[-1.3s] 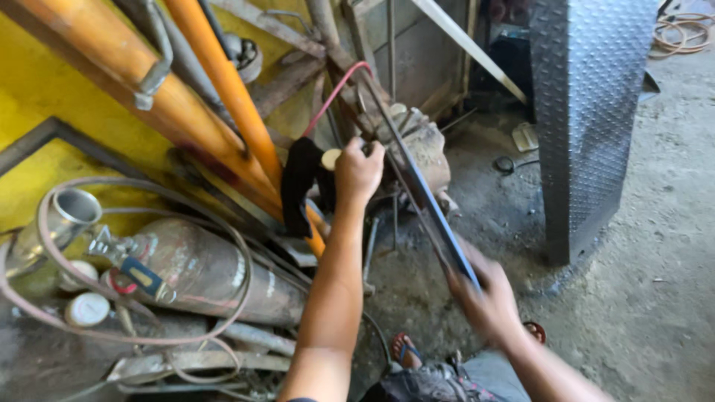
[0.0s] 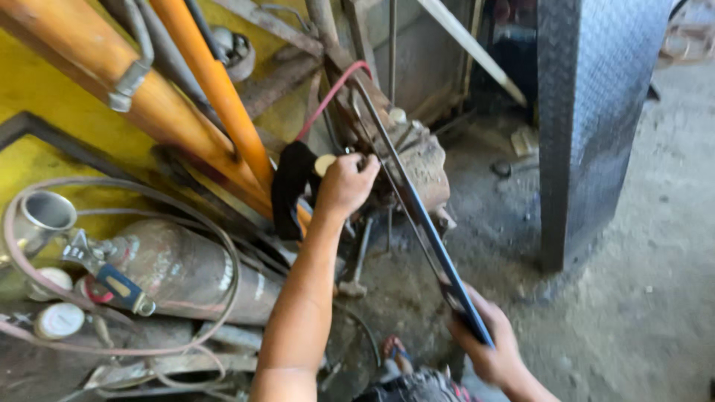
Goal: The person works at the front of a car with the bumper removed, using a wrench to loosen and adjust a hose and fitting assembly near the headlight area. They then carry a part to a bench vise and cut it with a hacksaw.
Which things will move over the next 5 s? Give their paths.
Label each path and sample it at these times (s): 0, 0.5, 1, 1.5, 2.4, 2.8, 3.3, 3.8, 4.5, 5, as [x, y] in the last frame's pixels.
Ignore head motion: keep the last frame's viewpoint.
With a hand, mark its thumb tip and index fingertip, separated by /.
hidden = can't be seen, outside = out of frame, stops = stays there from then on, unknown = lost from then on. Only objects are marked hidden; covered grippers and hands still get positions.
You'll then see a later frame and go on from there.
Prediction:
blue-framed hacksaw: [420, 214] [424, 215] [439, 230] [435, 227] [445, 237] [374, 115] [429, 194] [414, 192] [387, 138] [379, 120]
left hand: [376, 156]/[366, 169] [377, 158]/[368, 174] [379, 156]/[369, 171] [379, 155]/[370, 168] [381, 158]/[373, 172] [363, 142]/[367, 159] [361, 147]/[367, 165] [363, 149]/[367, 170] stops
right hand: [448, 320]/[443, 277] [447, 317]/[447, 278] [454, 337]/[450, 295] [448, 326]/[444, 286] [456, 320]/[458, 286] [396, 206]/[397, 181] [453, 274]/[441, 252] [442, 283]/[442, 258] [412, 242]/[413, 216] [419, 236]/[420, 202]

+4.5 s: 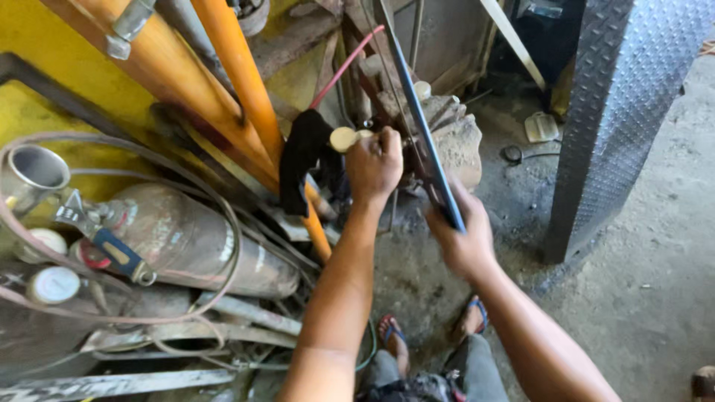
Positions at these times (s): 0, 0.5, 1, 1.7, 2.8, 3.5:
blue-framed hacksaw: [417, 114] [407, 93] [424, 103] [476, 229] [425, 116] [437, 150]
right hand: [434, 228]/[436, 201] [440, 222]/[443, 186] [452, 229]/[450, 208] [489, 301]/[490, 263] [450, 236]/[452, 201] [458, 262]/[455, 241]

